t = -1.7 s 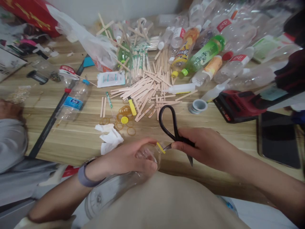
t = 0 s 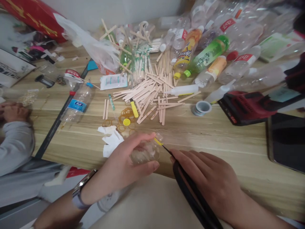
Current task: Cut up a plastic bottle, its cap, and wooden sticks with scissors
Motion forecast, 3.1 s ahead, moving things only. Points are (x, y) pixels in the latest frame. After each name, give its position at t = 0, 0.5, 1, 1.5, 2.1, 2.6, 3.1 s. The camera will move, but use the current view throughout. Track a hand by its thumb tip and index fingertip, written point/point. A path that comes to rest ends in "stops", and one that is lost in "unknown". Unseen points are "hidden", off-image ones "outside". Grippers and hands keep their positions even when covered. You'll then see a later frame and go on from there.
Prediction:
clear unlabelled plastic bottle: (128, 173) (129, 174) (130, 175) (131, 176) (134, 176) (134, 176) (137, 175)
yellow plastic bottle-neck ring: (158, 141) (160, 142) (160, 143) (161, 144) (165, 143) (167, 141) (171, 139)
left hand: (157, 163)/(156, 138) (158, 163)/(157, 138) (159, 164)/(157, 138) (161, 166)/(157, 139) (164, 165)/(161, 138) (164, 164)/(161, 140) (168, 168)/(168, 136)
right hand: (186, 163)/(171, 153) (187, 164)/(169, 150) (179, 163)/(168, 137) (178, 163)/(171, 135) (183, 161)/(177, 138) (184, 157)/(177, 132) (185, 152)/(175, 130)

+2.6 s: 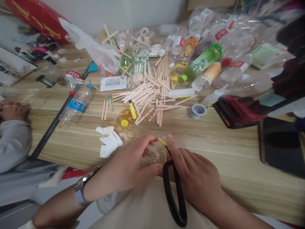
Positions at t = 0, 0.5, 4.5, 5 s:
black-handled scissors: (172, 164) (176, 163) (187, 166) (188, 163)
left hand: (159, 163)/(157, 141) (163, 168)/(164, 137) unknown
right hand: (178, 157)/(171, 132) (179, 152)/(170, 130) (180, 156)/(176, 143) (179, 154)/(174, 143)

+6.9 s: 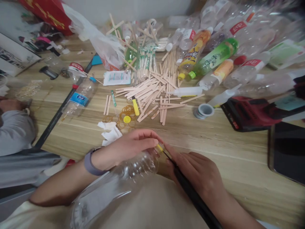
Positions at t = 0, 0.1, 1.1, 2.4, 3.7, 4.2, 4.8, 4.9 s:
black-handled scissors: (179, 173) (178, 172) (190, 142) (195, 146) stops
clear unlabelled plastic bottle: (117, 188) (116, 188) (117, 190) (118, 192) (118, 187) (122, 185) (121, 187) (123, 185)
yellow plastic bottle-neck ring: (159, 148) (159, 147) (160, 146) (166, 152) (167, 156) (166, 151) stops
left hand: (161, 142)/(163, 145) (161, 142)/(162, 144) (160, 139)/(158, 141) (166, 146)/(158, 150) (165, 153)/(161, 163) (165, 145)/(163, 155) (168, 150)/(164, 156) (169, 149)/(167, 155)
right hand: (173, 160)/(162, 141) (173, 160)/(162, 139) (191, 140)/(191, 133) (171, 159)/(160, 151) (169, 159)/(159, 150) (168, 155)/(161, 142) (167, 155)/(160, 149) (169, 155)/(160, 143)

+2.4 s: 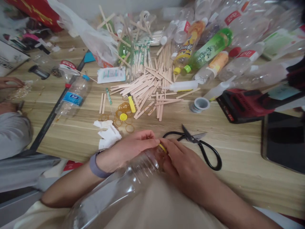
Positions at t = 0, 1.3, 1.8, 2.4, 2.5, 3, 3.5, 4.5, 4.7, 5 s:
clear unlabelled plastic bottle: (115, 190) (115, 184) (119, 182) (119, 185) (120, 182) (119, 182) (118, 187) (113, 195) (112, 198) (112, 197)
yellow plastic bottle-neck ring: (163, 148) (163, 151) (162, 146) (163, 146) (164, 147) (161, 149) (161, 150) (164, 157) (165, 161) (163, 161)
left hand: (162, 141)/(154, 146) (161, 148)/(158, 158) (161, 141)/(160, 150) (165, 145)/(160, 151) (164, 144)/(163, 150) (160, 143)/(162, 148) (159, 145)/(160, 154) (162, 153)/(165, 162) (164, 156)/(162, 162) (166, 159)/(164, 162)
right hand: (167, 154)/(156, 147) (166, 154)/(156, 146) (165, 150)/(157, 138) (163, 150)/(156, 144) (165, 150)/(156, 139) (162, 153)/(155, 135) (163, 154)/(157, 140) (168, 153)/(158, 149) (171, 151)/(159, 146) (160, 168)/(152, 154)

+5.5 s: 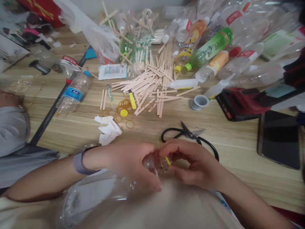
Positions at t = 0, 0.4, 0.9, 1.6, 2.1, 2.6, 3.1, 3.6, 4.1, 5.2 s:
clear unlabelled plastic bottle: (112, 188) (113, 192) (112, 196) (110, 188) (120, 169) (120, 171) (118, 172) (115, 150) (114, 150) (130, 124)
yellow plastic bottle-neck ring: (168, 161) (171, 166) (171, 165) (167, 156) (162, 140) (163, 141) (161, 145) (162, 143) (163, 142) (219, 124)
left hand: (163, 191)/(157, 171) (166, 199)/(159, 173) (170, 201)/(160, 176) (167, 187)/(155, 164) (158, 158)/(155, 146) (155, 156)/(155, 145) (152, 159)/(152, 148) (152, 149)/(157, 139) (147, 143)/(155, 131) (142, 131)/(123, 98)
right hand: (169, 168)/(161, 160) (171, 171)/(168, 167) (174, 174)/(165, 166) (167, 168)/(158, 155) (168, 147)/(154, 133) (169, 144)/(156, 131) (165, 152)/(152, 137) (161, 148)/(151, 143) (166, 143)/(157, 131) (219, 127)/(208, 119)

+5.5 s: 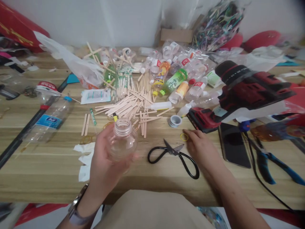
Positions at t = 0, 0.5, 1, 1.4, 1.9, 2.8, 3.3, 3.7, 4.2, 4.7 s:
black-handled scissors: (173, 152) (170, 150) (168, 148) (167, 148) (168, 147) (170, 146) (167, 149) (174, 149) (197, 151) (177, 150)
clear unlabelled plastic bottle: (121, 144) (119, 145) (115, 145) (82, 127) (155, 105) (170, 93) stops
yellow bottle cap: (108, 137) (108, 137) (108, 137) (108, 137) (108, 137) (108, 137) (108, 136) (111, 136) (153, 152) (150, 152)
left hand: (131, 149)/(115, 126) (112, 131)/(114, 120) (105, 133)/(114, 120) (92, 139)/(80, 117) (164, 106)/(151, 91) (177, 107)/(160, 90) (109, 137)/(109, 131) (119, 139)/(118, 134) (154, 157)/(158, 149) (151, 158)/(152, 145)
right hand: (190, 139)/(183, 130) (174, 156)/(171, 146) (178, 152)/(169, 146) (175, 151)/(170, 143) (178, 151)/(171, 143) (176, 152)/(173, 145) (172, 153)/(171, 144) (178, 153)/(176, 144) (188, 151)/(183, 158) (174, 153)/(176, 154)

